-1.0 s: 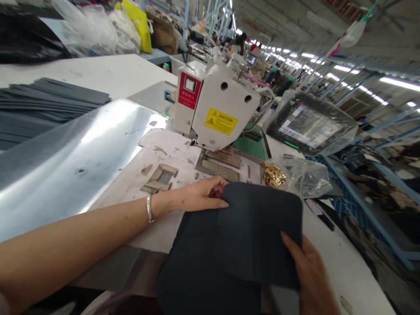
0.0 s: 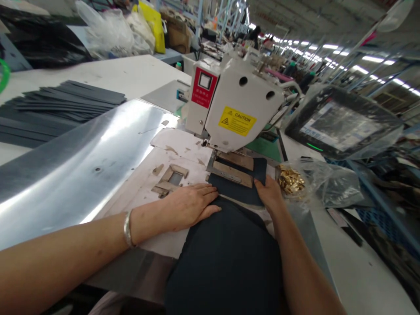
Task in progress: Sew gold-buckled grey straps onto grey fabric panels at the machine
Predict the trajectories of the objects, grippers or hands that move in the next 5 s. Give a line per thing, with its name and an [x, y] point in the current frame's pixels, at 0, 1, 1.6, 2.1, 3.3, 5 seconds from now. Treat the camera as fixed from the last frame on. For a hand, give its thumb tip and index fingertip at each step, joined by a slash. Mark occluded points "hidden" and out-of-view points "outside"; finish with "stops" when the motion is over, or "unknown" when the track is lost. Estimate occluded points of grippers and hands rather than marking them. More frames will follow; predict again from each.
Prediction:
left hand: [221, 210]/[223, 198] [227, 207]/[229, 197] [229, 205]/[228, 199] [228, 205]/[228, 200] [134, 133]/[132, 132] unknown
right hand: [255, 179]/[254, 174] [263, 214]/[254, 205] [258, 203]/[255, 201] [256, 201]/[255, 188] unknown

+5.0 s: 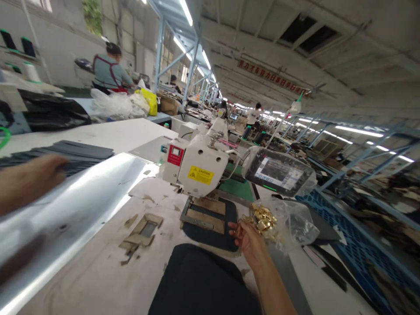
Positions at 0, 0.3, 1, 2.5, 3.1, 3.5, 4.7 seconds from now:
grey strap: hidden [179, 222] [214, 222] [210, 215] stops
gold buckle: [239, 231] [227, 227] hidden [227, 218] [228, 216] [228, 218] [227, 220]
right hand: [239, 221]/[239, 224] [224, 231]/[223, 228] unknown

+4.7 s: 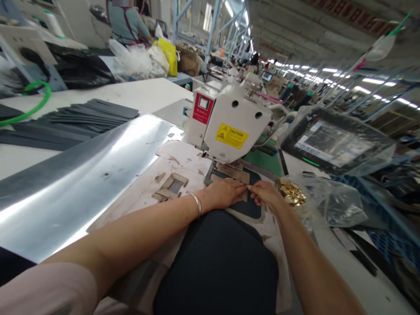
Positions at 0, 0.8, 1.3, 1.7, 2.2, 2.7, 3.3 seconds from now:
grey strap: [233, 183] [231, 180] [220, 176] [206, 169] [206, 166] [224, 174] [231, 176]
gold buckle: [250, 189] [251, 191] [240, 187] [226, 180] [225, 177] [244, 183] [250, 188]
left hand: [241, 200]/[246, 190] [218, 189]/[214, 175] [206, 184]/[203, 171] [192, 176]/[188, 164] [194, 173]/[190, 162] [204, 179]/[207, 172] [215, 190]/[216, 184]
right hand: [248, 186]/[252, 190] [249, 188]/[252, 190] [238, 184]/[240, 187] [224, 178]/[225, 180] [225, 175]/[225, 176] [242, 182]/[244, 183] [250, 185]/[252, 187]

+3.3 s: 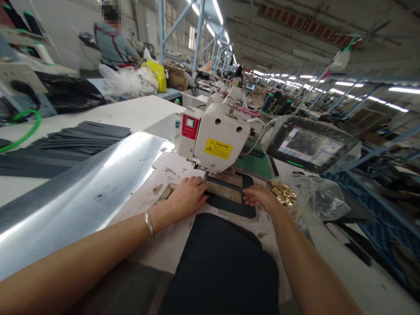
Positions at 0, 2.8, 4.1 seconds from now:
left hand: [210, 199]/[211, 193] [204, 219]/[212, 217] [205, 217]/[219, 217]
right hand: [244, 190]/[246, 192] [254, 195]/[260, 185] [255, 223]/[248, 219]

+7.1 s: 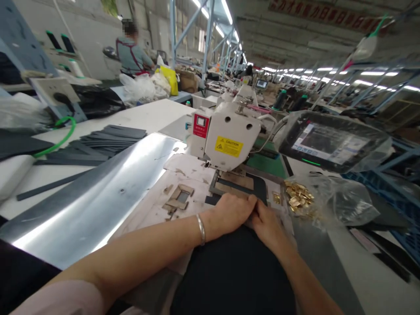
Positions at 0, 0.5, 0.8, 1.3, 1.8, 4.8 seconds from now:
grey strap: [197, 176] [238, 190] [237, 187] [236, 188] [237, 187] hidden
left hand: [247, 204]/[248, 202] [244, 206]/[247, 189] [242, 202]/[241, 183] [241, 203]/[237, 185] [240, 202]/[236, 184] unknown
right hand: [252, 208]/[247, 204] [253, 192]/[255, 198] [249, 187]/[251, 194] [247, 187]/[250, 193] [250, 189]/[251, 190] unknown

